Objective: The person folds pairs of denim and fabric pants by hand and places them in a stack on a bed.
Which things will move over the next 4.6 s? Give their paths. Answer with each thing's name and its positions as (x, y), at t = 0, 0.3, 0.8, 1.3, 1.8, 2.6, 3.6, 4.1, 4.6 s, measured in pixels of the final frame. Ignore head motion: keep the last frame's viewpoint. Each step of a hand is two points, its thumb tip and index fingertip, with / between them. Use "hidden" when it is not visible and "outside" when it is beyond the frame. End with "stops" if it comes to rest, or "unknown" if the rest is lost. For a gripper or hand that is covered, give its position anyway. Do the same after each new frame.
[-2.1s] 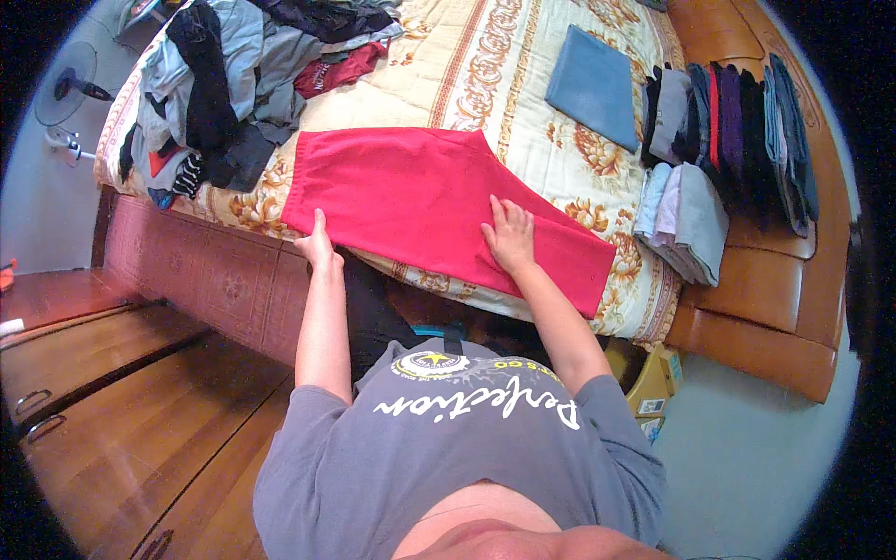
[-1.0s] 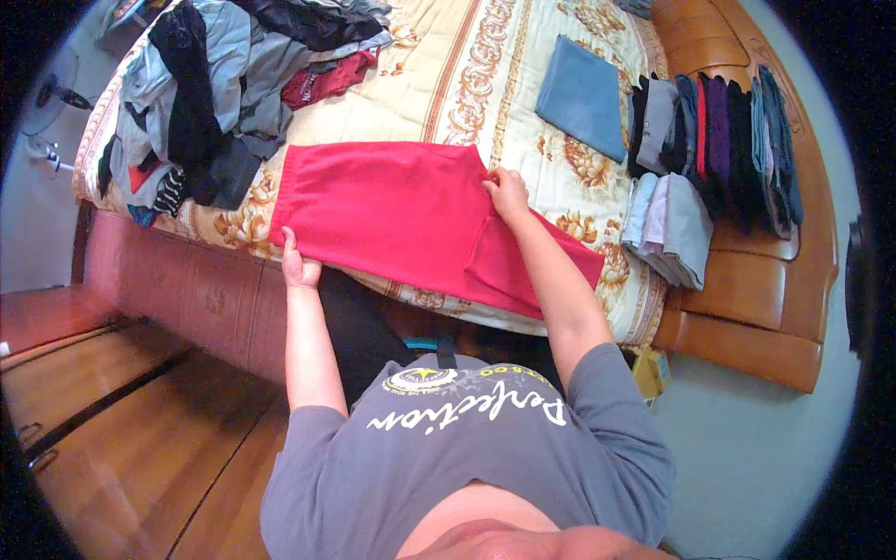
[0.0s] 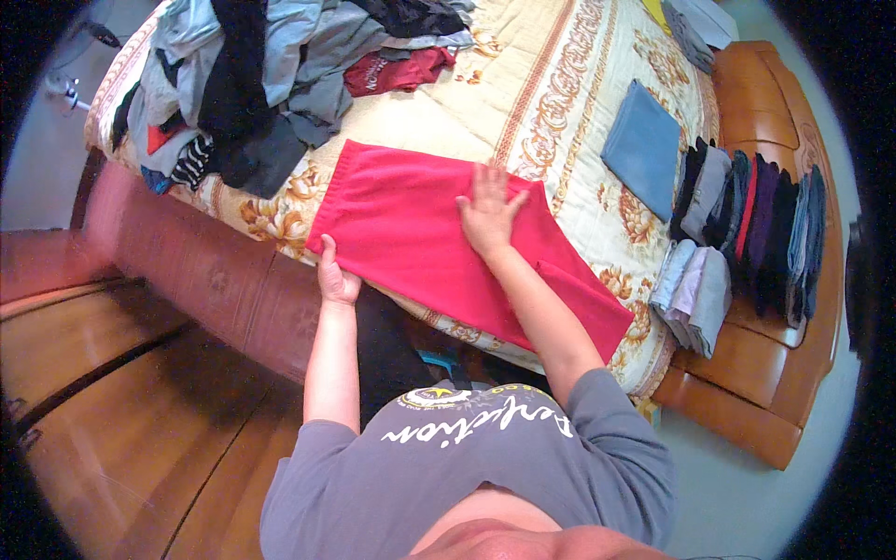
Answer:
red fabric pants: (455, 249) (438, 252) (546, 301) (558, 296) (548, 283) (539, 297) (537, 295) (547, 297) (539, 297)
left hand: (324, 235)/(342, 219) (325, 236)/(342, 218) (485, 308)/(486, 268) (573, 356)/(604, 338) (522, 297)/(519, 273) (507, 219)/(498, 196) (493, 265)/(486, 227) (488, 298)/(501, 269) (476, 276)/(477, 243)
right hand: (463, 194)/(486, 164) (379, 170)/(385, 139) (532, 200)/(527, 181) (625, 314)/(613, 301) (600, 315)/(610, 310) (582, 316)/(612, 305) (583, 315)/(614, 312) (592, 323)/(607, 320) (579, 329)/(607, 323)

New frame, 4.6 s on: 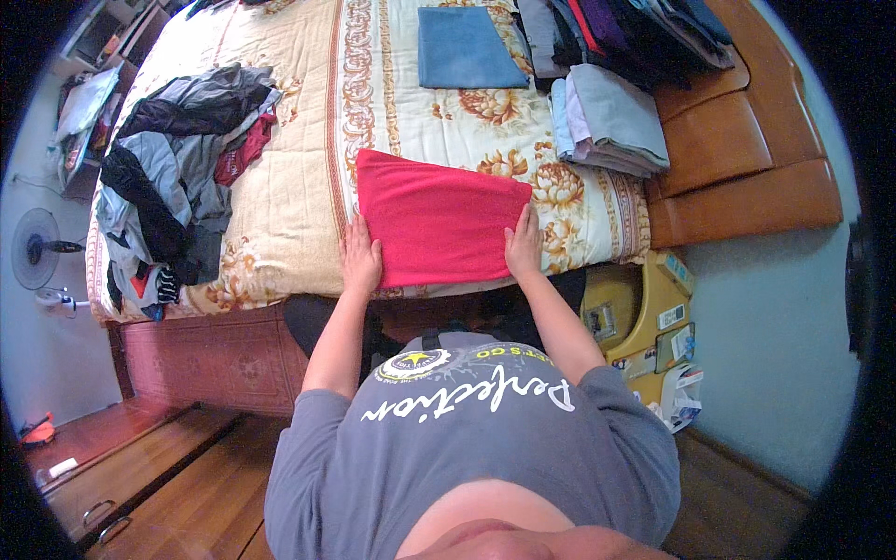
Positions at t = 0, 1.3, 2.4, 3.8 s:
red fabric pants: (441, 224) (427, 217) (424, 220) (403, 123)
left hand: (379, 242)/(361, 218) (364, 221)/(348, 209) (375, 218)/(363, 218) (298, 124)/(304, 115)
right hand: (506, 227)/(528, 204) (497, 191)/(509, 173) (400, 167)/(402, 156) (496, 150)/(488, 126)

